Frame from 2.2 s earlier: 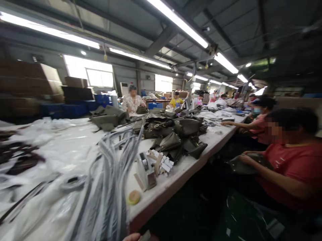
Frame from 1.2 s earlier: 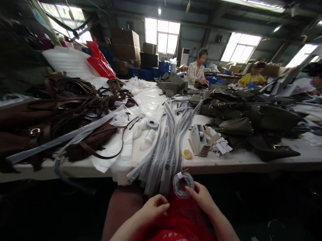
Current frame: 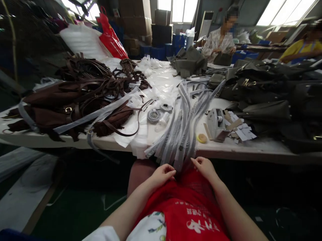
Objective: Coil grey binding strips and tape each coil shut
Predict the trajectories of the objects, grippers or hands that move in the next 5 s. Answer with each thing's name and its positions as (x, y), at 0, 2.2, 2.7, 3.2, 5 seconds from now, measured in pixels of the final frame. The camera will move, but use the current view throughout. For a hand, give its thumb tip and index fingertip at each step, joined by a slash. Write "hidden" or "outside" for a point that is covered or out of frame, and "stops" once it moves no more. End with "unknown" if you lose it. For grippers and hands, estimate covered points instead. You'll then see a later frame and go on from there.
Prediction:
grey binding strip: hidden hidden (196, 172) (205, 177) hidden
right hand: (190, 159)/(194, 165) (209, 182)/(197, 177) unknown

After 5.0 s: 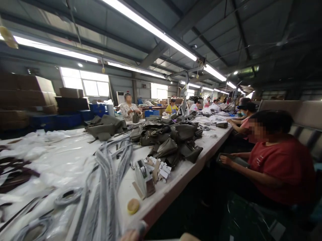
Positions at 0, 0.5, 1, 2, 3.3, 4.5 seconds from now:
grey binding strip: hidden (145, 237) outside outside outside outside

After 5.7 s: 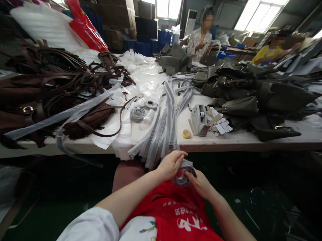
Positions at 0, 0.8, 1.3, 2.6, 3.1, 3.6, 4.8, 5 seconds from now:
grey binding strip: (183, 174) (169, 192) (171, 191) (173, 197) (172, 195) (168, 195) (182, 184) (182, 185)
white paper band: hidden hidden (186, 182) (177, 186) (174, 187) (172, 189) (178, 184) (178, 184)
left hand: (186, 158)/(188, 159) (173, 175)/(177, 180) (174, 174)/(176, 180) (177, 181)/(176, 188) (174, 185)/(173, 185) (173, 188)/(173, 188) (178, 185)/(178, 178) (179, 186)/(178, 179)
right hand: (186, 171)/(183, 174) (195, 134)/(194, 133) (196, 184)/(202, 191) (174, 178)/(173, 185) (176, 178)/(175, 182) (174, 182)/(171, 185) (209, 119)/(205, 123) (208, 126)/(207, 128)

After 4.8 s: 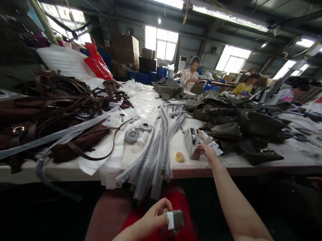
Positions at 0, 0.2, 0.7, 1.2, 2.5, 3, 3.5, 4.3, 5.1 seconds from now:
grey binding strip: (175, 220) (175, 221) (170, 203) (165, 198) (168, 200) (156, 185) (125, 150) stops
grey binding strip: hidden hidden hidden hidden hidden hidden hidden (162, 157) (160, 179)
white paper band: (170, 220) (171, 220) (169, 206) (165, 199) (168, 205) (157, 188) hidden hidden hidden
piece of clear tape: hidden (199, 146) (188, 171) (168, 204) hidden hidden hidden hidden hidden
left hand: (171, 221)/(170, 211) (171, 223)/(170, 212) (172, 209)/(168, 200) (165, 204)/(163, 195) (168, 208)/(167, 202) (158, 188)/(156, 184) (136, 160)/(136, 155) (167, 168)/(161, 174) (156, 205)/(158, 219)
right hand: (200, 142)/(197, 146) (200, 149)/(199, 151) (189, 175)/(189, 177) (170, 209)/(171, 215) unknown

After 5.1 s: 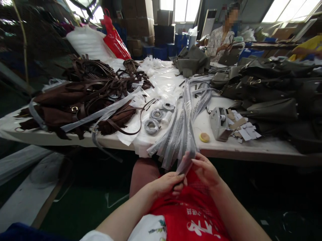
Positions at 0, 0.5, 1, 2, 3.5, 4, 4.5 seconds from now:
grey binding strip: (187, 155) (215, 187) (241, 202) (192, 185) hidden hidden (206, 157)
left hand: (184, 175)/(186, 185) (175, 181)/(172, 194) (188, 175)/(183, 192) (195, 168)/(194, 188) unknown

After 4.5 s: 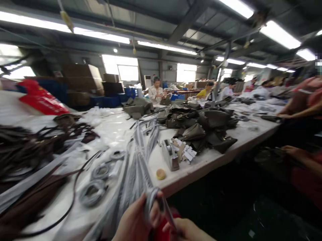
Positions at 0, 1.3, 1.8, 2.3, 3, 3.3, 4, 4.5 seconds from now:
grey binding strip: (153, 204) (144, 201) (164, 215) (147, 207) (156, 195) (159, 205) (158, 235) outside
left hand: (145, 190)/(158, 193) (124, 181)/(134, 179) (156, 206)/(156, 235) (139, 190)/(145, 203) (161, 193)/(161, 197) (169, 219)/(166, 216) (155, 207)/(161, 228) (167, 240)/outside
right hand: outside outside (180, 210)/(179, 209) (180, 228)/(178, 214) (167, 228)/(159, 237) (172, 202)/(161, 216) (163, 225)/(159, 227) outside

